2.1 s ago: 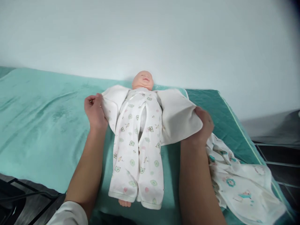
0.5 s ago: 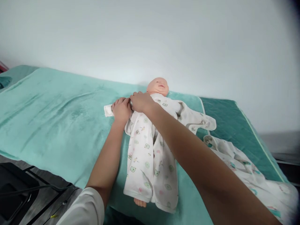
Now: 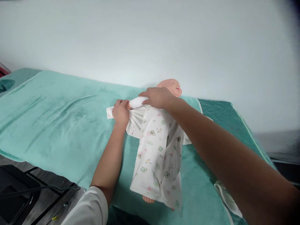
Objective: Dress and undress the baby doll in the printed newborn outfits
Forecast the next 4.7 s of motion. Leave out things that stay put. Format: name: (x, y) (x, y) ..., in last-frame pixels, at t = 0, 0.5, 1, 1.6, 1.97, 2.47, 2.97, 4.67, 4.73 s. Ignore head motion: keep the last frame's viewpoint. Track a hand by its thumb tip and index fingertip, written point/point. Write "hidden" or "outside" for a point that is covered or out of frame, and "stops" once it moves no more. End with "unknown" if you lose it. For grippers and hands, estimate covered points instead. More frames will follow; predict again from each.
baby doll with white cloth body: (159, 124) (158, 126) (159, 124) (155, 120) (151, 119) (147, 112) (147, 119) (158, 125) (158, 125)
white baby shirt with pale green print: (136, 121) (136, 126) (135, 123) (180, 128) (179, 125) (178, 126) (175, 124) (188, 133) (188, 133)
left hand: (124, 106)/(129, 102) (133, 108)/(135, 99) (128, 107)/(131, 100) (132, 105)/(137, 94) (176, 111)/(176, 112) (174, 113)/(176, 110) (166, 104)/(171, 101) (154, 116)/(149, 114) (154, 116)/(150, 116)
right hand: (144, 102)/(141, 99) (139, 105)/(136, 103) (162, 101)/(157, 98) (188, 114)/(183, 105) (187, 113)/(185, 107) (189, 114)/(185, 110) (198, 113)/(194, 111) (160, 119)/(163, 108) (160, 120)/(163, 108)

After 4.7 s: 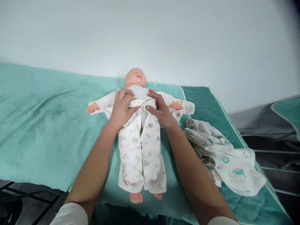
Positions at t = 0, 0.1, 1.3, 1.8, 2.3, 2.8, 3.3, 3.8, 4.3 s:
white baby pants with pale green print: (141, 144) (141, 145) (139, 152) (138, 142) (140, 146) (137, 152) (140, 204) (150, 204) (108, 170)
left hand: (138, 105)/(134, 103) (138, 105)/(134, 106) (123, 133)/(121, 134) (126, 116)/(125, 115) (134, 147)/(129, 148) (127, 146)/(126, 146) (138, 202)/(131, 193) (111, 170)/(98, 171) (40, 104)/(18, 110)
right hand: (145, 108)/(147, 96) (144, 109)/(147, 96) (149, 127)/(153, 130) (144, 130)/(151, 118) (147, 127)/(151, 125) (141, 179)/(148, 160) (158, 217)/(161, 206) (184, 119)/(193, 120) (163, 40)/(169, 79)

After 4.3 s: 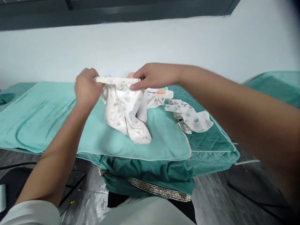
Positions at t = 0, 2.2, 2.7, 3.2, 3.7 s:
baby doll with white cloth body: (142, 109) (85, 95) stops
white baby shirt with pale green print: (152, 98) (152, 98) (142, 103) (150, 121) (133, 120)
white baby pants with pale green print: (125, 108) (123, 120) (121, 121) (132, 129) (118, 128)
left hand: (101, 83)/(98, 83) (79, 97)/(81, 100) (119, 114)/(116, 115) (142, 105)/(139, 89) (118, 110)/(120, 100)
right hand: (136, 61)/(142, 71) (95, 85)/(99, 80) (138, 93)/(138, 93) (142, 101)/(139, 105) (132, 129)/(134, 128)

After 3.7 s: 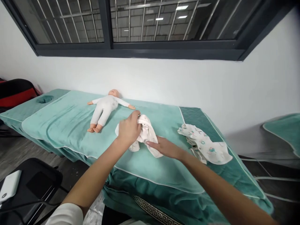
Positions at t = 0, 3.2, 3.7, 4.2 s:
white baby shirt with pale green print: (148, 134) hidden (46, 178) (46, 178)
white baby pants with pale green print: (135, 139) hidden (33, 193) (33, 193)
white baby shirt with teal print: (212, 151) (194, 134) (183, 133) (171, 133)
white baby pants with teal print: (192, 136) (193, 135) (186, 139) (177, 144)
right hand: (146, 142)/(147, 142) (188, 142)/(192, 135) unknown

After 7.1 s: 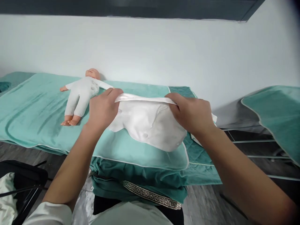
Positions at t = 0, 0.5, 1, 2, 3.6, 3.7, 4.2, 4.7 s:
white baby shirt with pale green print: (7, 197) (7, 197) (7, 197) (0, 189) (13, 179) stops
white baby pants with pale green print: outside outside outside outside (16, 181) stops
white baby shirt with teal print: (146, 121) (148, 123) (141, 117) (138, 118) (139, 116) (142, 118) (141, 118) (140, 116)
left hand: (116, 100)/(121, 94) (117, 100)/(113, 99) (128, 124)/(130, 119) (36, 160)/(36, 163) (105, 111)/(106, 112) (114, 105)/(114, 105) (122, 96)/(118, 100) (117, 96)/(112, 98)
right hand: (173, 103)/(169, 99) (178, 104)/(175, 101) (141, 116)/(141, 112) (137, 126)/(136, 118) unknown

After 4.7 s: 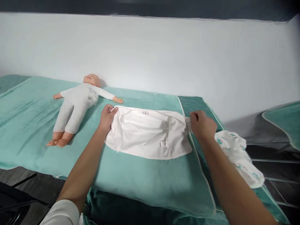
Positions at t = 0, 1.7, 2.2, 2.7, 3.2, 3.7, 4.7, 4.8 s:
left hand: (118, 108)/(113, 111) (122, 132)/(122, 119) (98, 117)/(103, 111) (112, 125)/(116, 122) (129, 151)/(130, 143) (106, 140)/(100, 135) (107, 143)/(110, 138) (114, 143)/(119, 140)
right hand: (192, 114)/(192, 115) (128, 118)/(128, 115) unknown

